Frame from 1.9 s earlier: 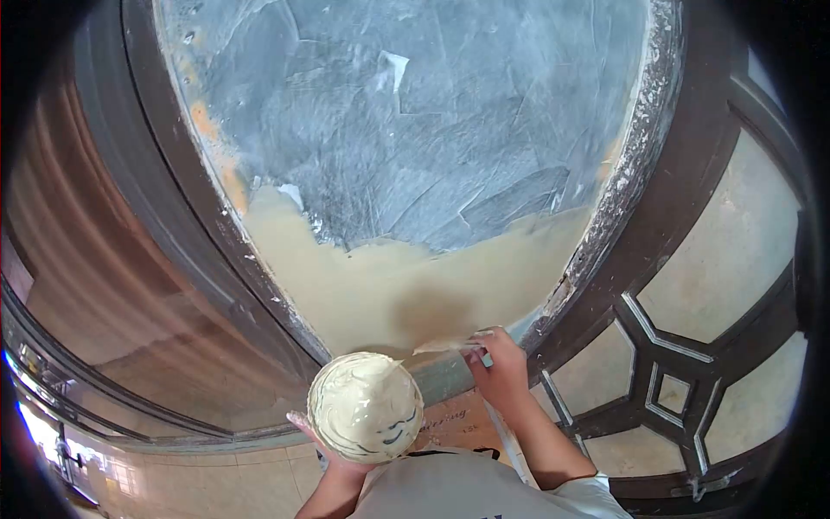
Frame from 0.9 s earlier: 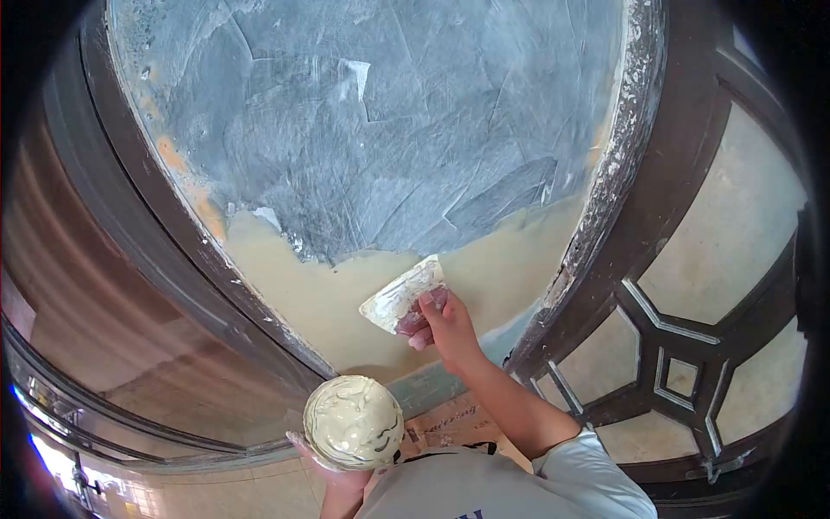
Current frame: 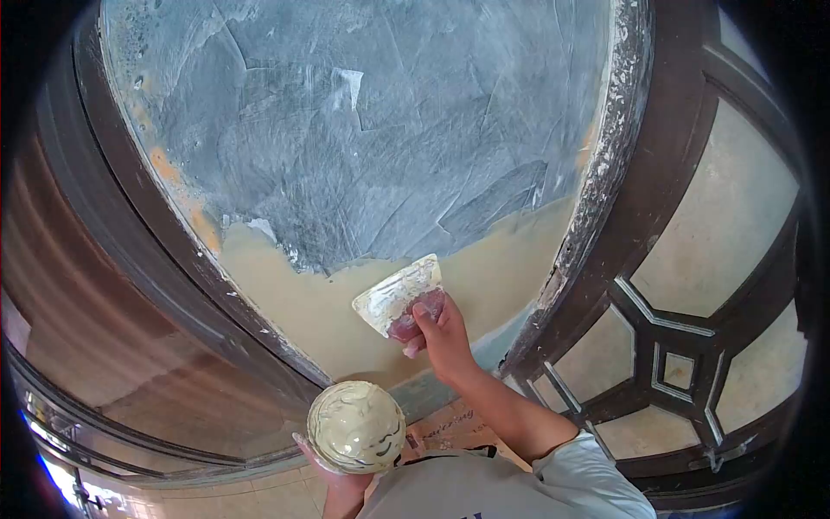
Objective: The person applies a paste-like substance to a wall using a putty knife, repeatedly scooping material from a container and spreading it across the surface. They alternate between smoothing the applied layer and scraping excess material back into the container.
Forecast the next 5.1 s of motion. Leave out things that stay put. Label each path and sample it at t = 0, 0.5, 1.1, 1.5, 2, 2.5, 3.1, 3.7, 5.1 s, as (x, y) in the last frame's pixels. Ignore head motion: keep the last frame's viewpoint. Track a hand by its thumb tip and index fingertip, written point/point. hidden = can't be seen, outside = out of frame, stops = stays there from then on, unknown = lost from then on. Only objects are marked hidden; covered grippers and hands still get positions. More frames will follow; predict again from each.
round tub of cream putty: (357, 427) (354, 432) (360, 438) (350, 446) (336, 454) (323, 455) (333, 448) (349, 442) (396, 426)
wide reddish putty knife: (402, 300) (428, 382) (387, 319) (356, 306) (376, 354) (400, 379) (399, 303) (416, 307) (469, 365)
left hand: (297, 437)/(332, 401) (305, 445)/(332, 410) (307, 448)/(338, 415) (296, 451)/(330, 420) (284, 458)/(316, 428) (273, 458)/(305, 431) (278, 448)/(325, 421) (294, 448)/(333, 419) (346, 440)/(374, 405)
right hand: (418, 303)/(416, 293) (437, 386)/(436, 385) (401, 324)/(399, 322) (370, 318)/(373, 309) (386, 366)/(389, 361) (408, 380)/(409, 380) (413, 311)/(407, 311) (428, 317)/(427, 316) (470, 370)/(474, 369)

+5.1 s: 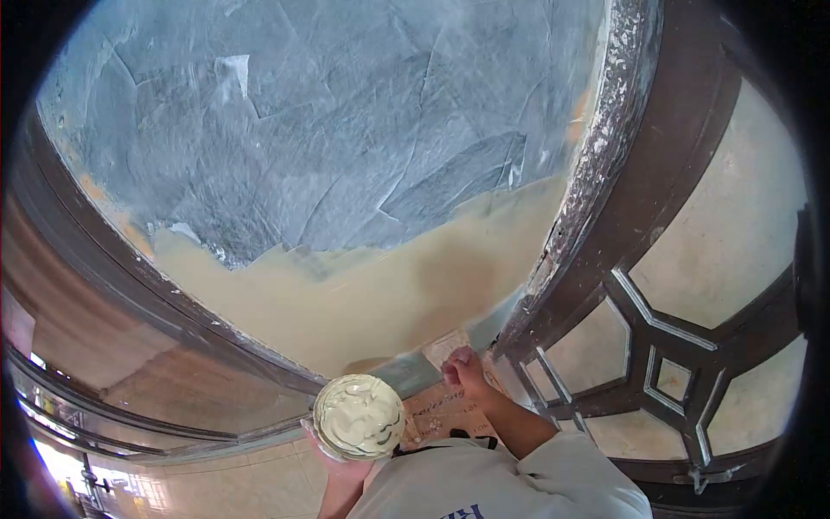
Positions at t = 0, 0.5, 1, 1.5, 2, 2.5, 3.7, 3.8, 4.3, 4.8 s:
round tub of cream putty: (358, 418) (392, 404) (406, 405) stops
wide reddish putty knife: (449, 352) (483, 246) (499, 290) (509, 292) (534, 227) (488, 325) (470, 353) (477, 344) (512, 237) (476, 357)
left hand: (309, 429)/(335, 396) (335, 408)/(372, 378) (351, 410)/(388, 377) (354, 415)/(393, 382) (358, 408)/(399, 376) (358, 410)/(397, 378) (349, 413)/(385, 380) (350, 412)/(387, 380) (355, 416)/(394, 383) (339, 417)/(386, 376)
right hand: (449, 358)/(454, 357) (490, 257)/(492, 249) (506, 296)/(506, 297) (518, 289)/(515, 295) (544, 232)/(540, 231) (493, 327)/(494, 328) (474, 358)/(475, 358) (481, 353)/(483, 354) (519, 244)/(519, 244) (483, 347)/(478, 347)

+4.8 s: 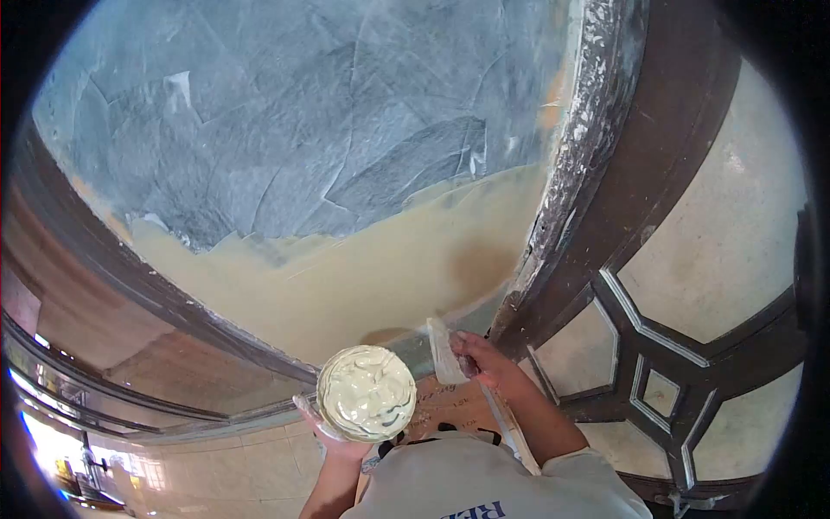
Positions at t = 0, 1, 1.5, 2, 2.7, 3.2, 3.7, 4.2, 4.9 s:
round tub of cream putty: (366, 393) (301, 406) (269, 385) (262, 387) (249, 398) (252, 399) (238, 402) (235, 407) (246, 409)
wide reddish putty knife: (446, 352) (393, 328) (285, 377) (247, 362) (373, 334) (303, 284) (344, 313) (270, 303) (269, 281)
left hand: (296, 398)/(346, 363) (239, 409)/(280, 373) (221, 391)/(251, 354) (215, 389)/(249, 356) (203, 399)/(228, 367) (205, 397)/(235, 367) (244, 421)/(221, 376) (197, 409)/(221, 380) (256, 436)/(211, 395)
right hand: (453, 341)/(449, 341) (415, 324)/(414, 312) (320, 408)/(293, 401) (279, 386)/(255, 377) (381, 325)/(382, 322) (314, 281)/(331, 258) (359, 312)/(369, 305) (283, 315)/(288, 304) (285, 290)/(287, 290)

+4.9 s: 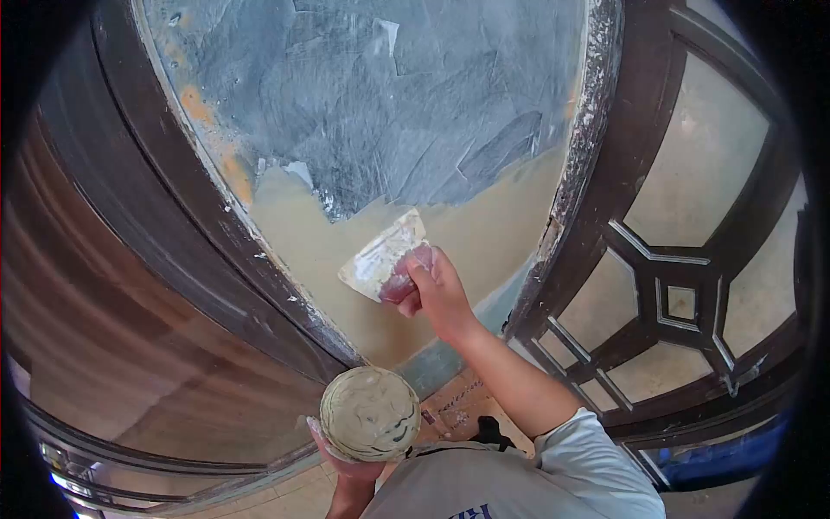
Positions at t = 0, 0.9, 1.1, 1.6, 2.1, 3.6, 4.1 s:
round tub of cream putty: (370, 414) (377, 415) (383, 411) (382, 411) (373, 414) (384, 402) (404, 393)
wide reddish putty knife: (388, 258) (443, 261) (440, 275) (415, 251) (378, 236) (444, 303) (455, 334)
left hand: (388, 441)/(320, 413) (332, 438)/(346, 389) (352, 427)/(341, 388) (339, 433)/(351, 388) (315, 423)/(351, 385) (325, 413)/(361, 377) (358, 406)/(372, 377)
right hand: (411, 262)/(407, 264) (454, 265)/(449, 266) (449, 276)/(445, 279) (427, 261)/(422, 254) (395, 246)/(397, 241) (454, 309)/(455, 305) (464, 336)/(467, 334)

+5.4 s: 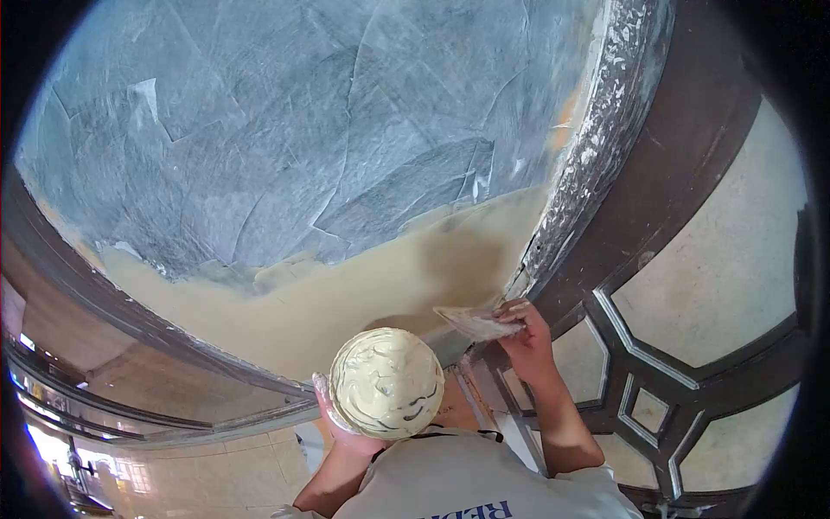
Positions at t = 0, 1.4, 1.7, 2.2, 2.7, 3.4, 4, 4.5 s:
round tub of cream putty: (386, 384) (429, 373) (437, 380) (398, 391) (314, 416) (256, 420) (249, 422) (249, 423)
wide reddish putty knife: (479, 323) (474, 298) (464, 308) (459, 317) (391, 337) (289, 305) (290, 300) (272, 322)
left hand: (311, 377)/(366, 344) (347, 378)/(411, 342) (358, 376)/(424, 345) (317, 389)/(378, 356) (247, 419)/(293, 381) (200, 423)/(233, 389) (203, 428)/(235, 392) (194, 420)/(228, 390)
right hand: (494, 332)/(499, 316) (486, 338)/(486, 334) (491, 339)/(480, 329) (480, 320)/(485, 296) (404, 334)/(403, 324) (305, 316)/(308, 302) (307, 312)/(309, 306) (290, 329)/(289, 325)

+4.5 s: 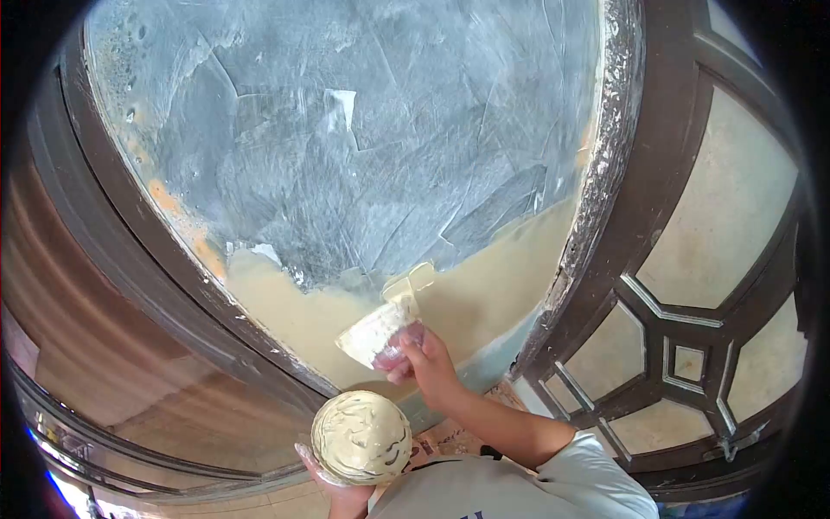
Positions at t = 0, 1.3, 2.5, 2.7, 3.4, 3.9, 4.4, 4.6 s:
round tub of cream putty: (361, 439) (360, 445) (341, 449) (338, 450) (333, 455) stops
wide reddish putty knife: (383, 333) (397, 323) (352, 345) (330, 322) (358, 361) (378, 370) (306, 331) (315, 345)
left hand: (297, 447)/(335, 410) (298, 450)/(334, 417) (283, 453)/(323, 422) (282, 453)/(320, 424) (276, 456)/(315, 426) stops
right hand: (403, 336)/(397, 335) (419, 328)/(410, 326) (371, 349)/(367, 343) (353, 330)/(347, 323) (377, 365)/(372, 365) (396, 374)/(391, 371) (327, 343)/(326, 333) (332, 354)/(331, 347)

